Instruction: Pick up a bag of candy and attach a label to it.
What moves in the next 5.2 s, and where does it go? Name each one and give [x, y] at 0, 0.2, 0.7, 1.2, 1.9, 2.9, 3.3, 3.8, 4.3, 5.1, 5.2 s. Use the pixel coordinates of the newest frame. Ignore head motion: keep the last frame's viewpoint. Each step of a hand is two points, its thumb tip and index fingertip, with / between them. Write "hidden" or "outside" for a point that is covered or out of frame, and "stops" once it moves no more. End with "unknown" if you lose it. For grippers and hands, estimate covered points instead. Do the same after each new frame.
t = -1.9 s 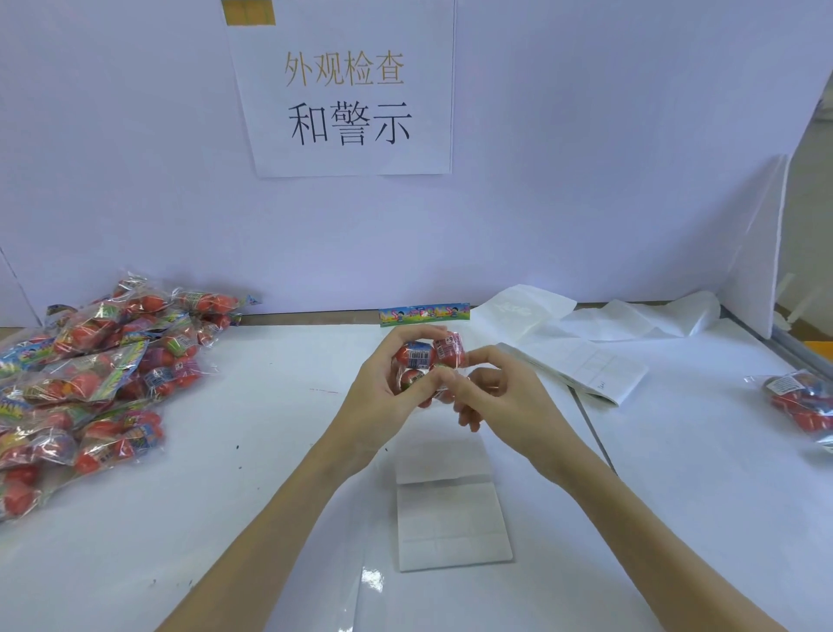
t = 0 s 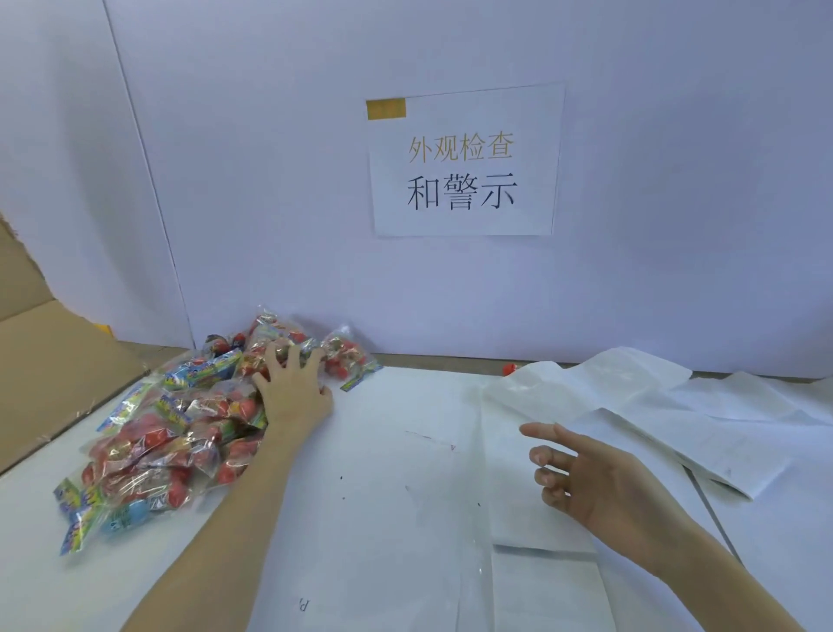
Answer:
clear bag of red candy eggs: [345, 358] [345, 358] [345, 358] [434, 386] [444, 377] [542, 445] [565, 462] [537, 481] [555, 468] [522, 437] [524, 432]
left hand: [321, 395]/[314, 362] [335, 403]/[336, 378] [416, 353]/[397, 327] [429, 413]/[421, 391] [434, 382]/[442, 371] [490, 403]/[490, 422] [505, 411]/[510, 408] [518, 425]/[512, 437] [506, 406]/[507, 417] [472, 400]/[471, 405] [472, 401]/[471, 397]
right hand: [554, 440]/[516, 435] [547, 447]/[509, 440] [543, 445]/[509, 445] [537, 449]/[506, 452] [533, 462]/[516, 465] [564, 414]/[548, 421] [551, 427]/[546, 424] [552, 427]/[543, 436] [541, 441]/[538, 452] [563, 434]/[538, 443] [567, 429]/[537, 437]

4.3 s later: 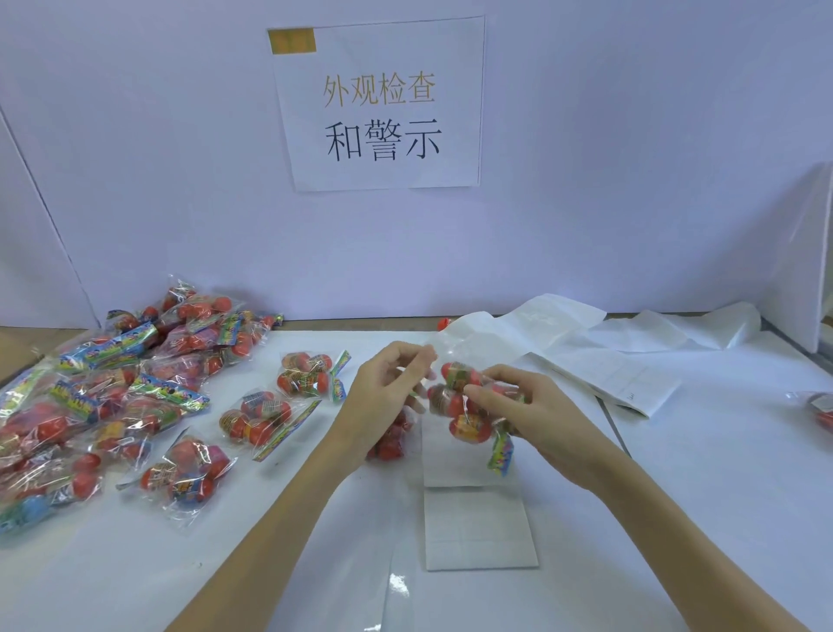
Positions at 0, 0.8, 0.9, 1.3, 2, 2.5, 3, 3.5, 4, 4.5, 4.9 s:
clear bag of red candy eggs: [471, 405] [444, 381] [445, 376] [473, 400] [456, 372] [451, 384] [443, 371] [465, 353] [443, 378] [410, 356] [434, 359]
left hand: [432, 355]/[435, 367] [402, 354]/[401, 358] [402, 355]/[400, 351] [448, 376]/[451, 379] [417, 350]/[425, 356] [408, 352]/[410, 359] [393, 346]/[396, 348] [421, 348]/[413, 353] [430, 343]/[456, 352] [406, 362]/[428, 338] [460, 397]/[452, 388]
right hand: [466, 385]/[465, 396] [488, 377]/[465, 388] [491, 372]/[464, 383] [505, 352]/[482, 379] [482, 376]/[468, 382] [489, 357]/[458, 378] [450, 412]/[439, 392] [464, 382]/[471, 367] [451, 411]/[456, 369] [448, 472]/[451, 410] [481, 392]/[475, 393]

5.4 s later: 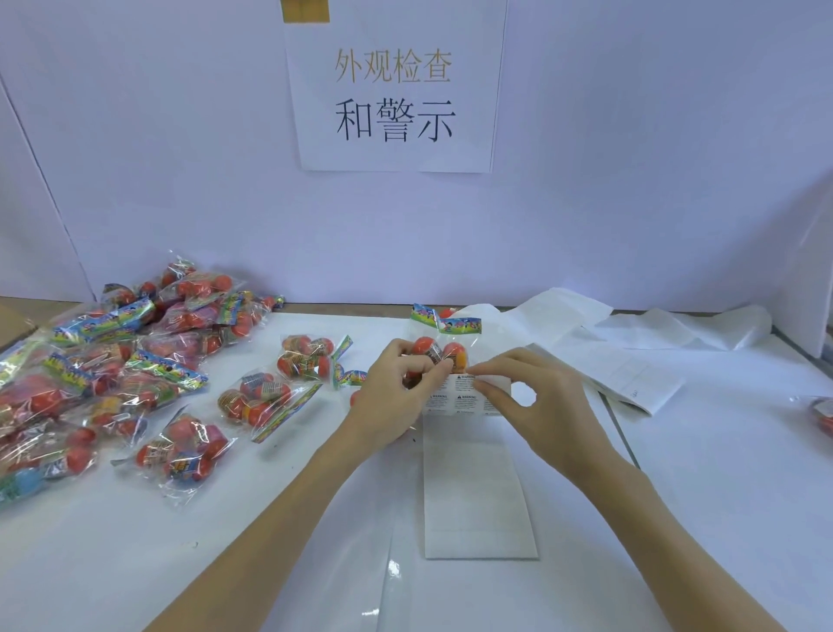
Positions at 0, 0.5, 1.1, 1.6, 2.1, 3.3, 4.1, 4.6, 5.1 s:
clear bag of red candy eggs: [357, 395] [357, 395] [357, 395] [357, 395] [357, 395] [389, 369] [448, 382] [483, 404] [460, 380]
small white printed label: [462, 379] [481, 352] [469, 375] [467, 376] [469, 376] hidden hidden hidden hidden
left hand: [448, 359]/[445, 388] [427, 328]/[453, 361] [446, 371]/[472, 343] [459, 371]/[470, 348] [465, 369]/[459, 312] [370, 311]/[373, 323] [408, 331]/[411, 351] [439, 345]/[440, 355] [414, 351]/[417, 355]
right hand: [480, 383]/[470, 372] [497, 354]/[492, 348] [482, 372]/[489, 334] [488, 358]/[505, 328] [478, 364]/[462, 380] [459, 377]/[453, 361] [464, 370]/[455, 359] [469, 368]/[461, 364] [466, 371]/[457, 370]

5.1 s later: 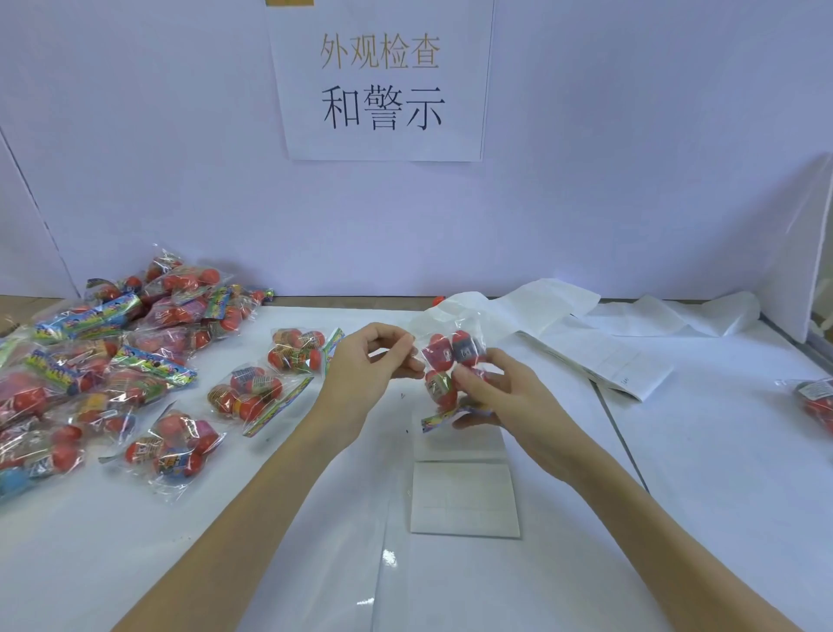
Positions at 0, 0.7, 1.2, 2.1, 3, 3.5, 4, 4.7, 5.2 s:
clear bag of red candy eggs: [453, 370] [426, 374] [456, 344] [459, 378] [457, 386] [454, 355] [441, 366] [442, 346] [426, 341]
left hand: [406, 342]/[409, 346] [403, 319]/[418, 335] [430, 341]/[443, 332] [431, 344]/[422, 363] [439, 356]/[445, 371] [423, 330]/[441, 337] [404, 329]/[413, 334] [435, 349]/[423, 341] [417, 349]/[425, 325]
right hand: [458, 361]/[449, 361] [458, 362]/[440, 388] [507, 329]/[474, 344] [494, 341]/[492, 363] [485, 338]/[463, 368] [468, 364]/[470, 358] [485, 350]/[459, 381] [477, 363]/[462, 341] [488, 362]/[479, 335]

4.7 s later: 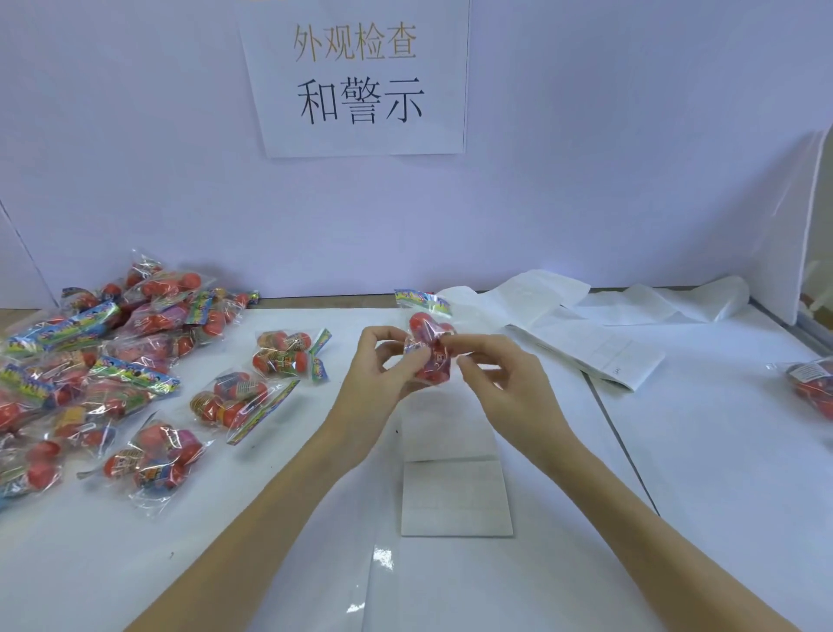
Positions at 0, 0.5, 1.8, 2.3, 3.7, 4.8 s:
clear bag of red candy eggs: [427, 344] [410, 340] [421, 334] [415, 334] [424, 346] [436, 347]
folded white label backing strip: [453, 464] [453, 464] [458, 463] [458, 461] [462, 482] [462, 482]
small white printed label: hidden hidden hidden [445, 353] [442, 373] [443, 370]
left hand: [422, 347]/[410, 339] [404, 348]/[410, 323] [429, 363]/[434, 377] [417, 352]/[416, 382] [429, 365]/[435, 326] [437, 360]/[414, 300]
right hand: [464, 359]/[448, 337] [476, 358]/[467, 331] [457, 372]/[446, 358] [461, 355]/[456, 348] [462, 363]/[466, 332] [445, 361]/[448, 387]

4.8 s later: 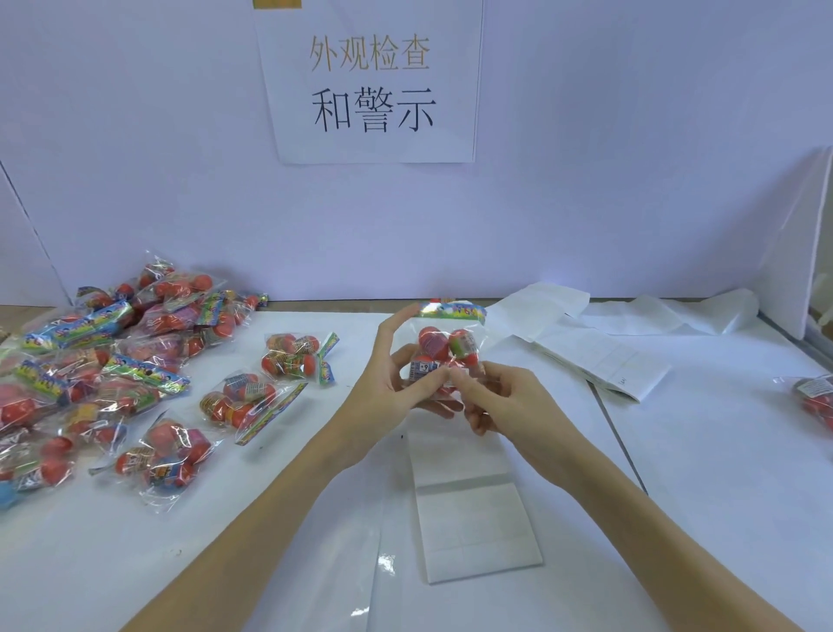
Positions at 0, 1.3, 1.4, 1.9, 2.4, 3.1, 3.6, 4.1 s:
clear bag of red candy eggs: [294, 357] [448, 366] [452, 365] [452, 377] [474, 396] [460, 386] [452, 389] [434, 358]
left hand: [444, 366]/[423, 306] [424, 341]/[440, 346] [427, 341]/[437, 336] [399, 344]/[405, 369] [436, 354]/[443, 346] [417, 349]/[422, 363] [427, 352]/[426, 360] [401, 337]/[403, 341]
right hand: [452, 368]/[454, 393] [453, 360]/[449, 357] [457, 357]/[454, 353] [490, 337]/[458, 353] [461, 358]/[461, 364] [469, 354]/[458, 367] [473, 357]/[458, 374] [463, 379]/[455, 394]

